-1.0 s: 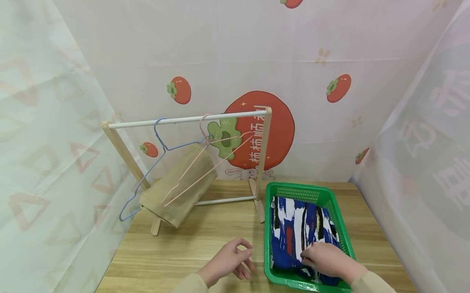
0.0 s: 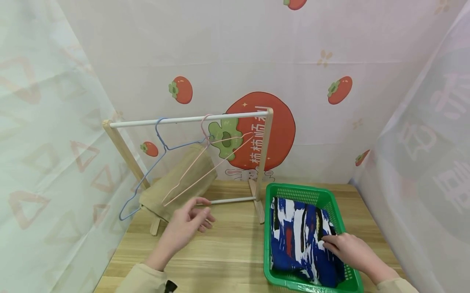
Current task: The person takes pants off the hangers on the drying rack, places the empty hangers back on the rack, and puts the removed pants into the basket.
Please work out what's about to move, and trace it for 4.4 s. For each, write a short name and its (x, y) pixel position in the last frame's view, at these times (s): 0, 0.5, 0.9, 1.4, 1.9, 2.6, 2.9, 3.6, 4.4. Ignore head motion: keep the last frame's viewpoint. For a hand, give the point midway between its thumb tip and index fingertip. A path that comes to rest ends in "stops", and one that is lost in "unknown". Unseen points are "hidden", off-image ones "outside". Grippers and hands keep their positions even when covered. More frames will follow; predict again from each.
khaki pants: (179, 184) (179, 184) (179, 184) (179, 184) (181, 185) (177, 191) (174, 184) (170, 199) (177, 215)
blue wire hanger: (165, 160) (165, 160) (165, 160) (166, 160) (166, 160) (165, 162) (158, 157) (151, 167) (162, 182)
left hand: (207, 208) (159, 180) (136, 170) (140, 180) (145, 190) (135, 194) (124, 196) (110, 205) (121, 219)
right hand: (320, 246) (312, 240) (297, 230) (279, 222) (262, 219) (246, 215) (248, 216) (241, 215) (217, 233)

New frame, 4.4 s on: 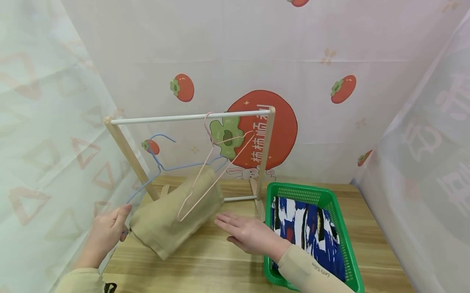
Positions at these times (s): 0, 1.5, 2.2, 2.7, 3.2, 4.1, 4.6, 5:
khaki pants: (177, 214) (190, 212) (195, 209) (198, 209) (199, 212) (202, 200) (202, 198) (200, 201)
blue wire hanger: (163, 181) (170, 179) (173, 177) (175, 178) (175, 180) (171, 179) (171, 179) (168, 181)
left hand: (122, 218) (133, 222) (137, 223) (141, 224) (141, 224) (148, 224) stops
right hand: (217, 233) (187, 250) (184, 235) (185, 234) (186, 234) (182, 230) (190, 228) (198, 225)

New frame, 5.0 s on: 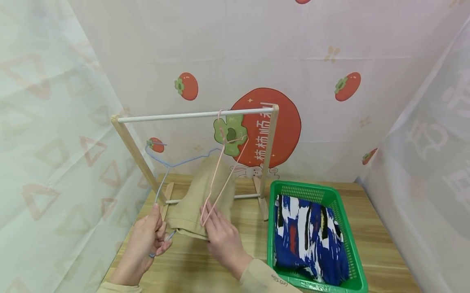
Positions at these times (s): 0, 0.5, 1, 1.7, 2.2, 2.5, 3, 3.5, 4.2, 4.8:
khaki pants: (204, 197) (214, 196) (218, 200) (223, 196) (215, 202) (218, 205) (226, 208) (237, 219) stops
blue wire hanger: (173, 177) (177, 178) (181, 179) (186, 180) (186, 182) (185, 183) (185, 183) (177, 178) (175, 167) (177, 158)
left hand: (150, 219) (153, 220) (156, 223) (159, 220) (158, 221) (157, 221) (154, 219) (145, 219) (142, 209) (143, 198)
right hand: (202, 221) (214, 216) (211, 217) (219, 210) (228, 201) (231, 200) (242, 194) (244, 200) (246, 203) (248, 201)

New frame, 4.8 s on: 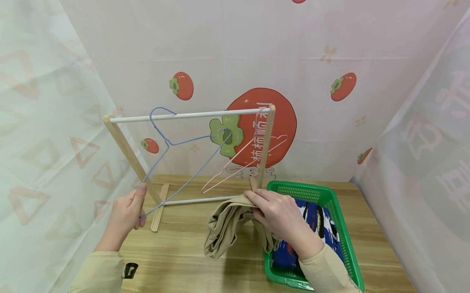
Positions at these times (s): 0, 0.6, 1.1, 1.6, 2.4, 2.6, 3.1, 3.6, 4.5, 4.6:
khaki pants: (236, 220) (240, 213) (252, 200) (271, 190) (298, 187) (302, 187) (312, 185) (314, 182) (295, 200) (295, 200)
left hand: (137, 200) (143, 200) (143, 203) (142, 216) (211, 244) (228, 250) (254, 258) (264, 268) stops
right hand: (244, 203) (250, 196) (264, 183) (287, 172) (314, 165) (320, 164) (335, 168) (332, 163) (299, 193) (298, 195)

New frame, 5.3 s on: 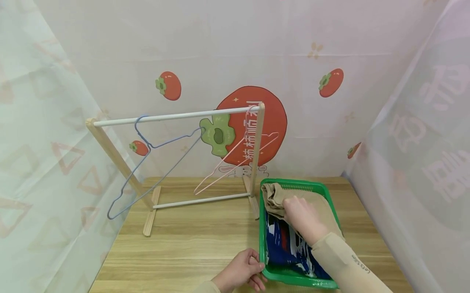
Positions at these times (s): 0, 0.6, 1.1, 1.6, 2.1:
khaki pants: (300, 207) (305, 216) (305, 219) (305, 221) (304, 224)
right hand: (287, 214) (280, 224) (275, 221) (272, 232) (272, 231)

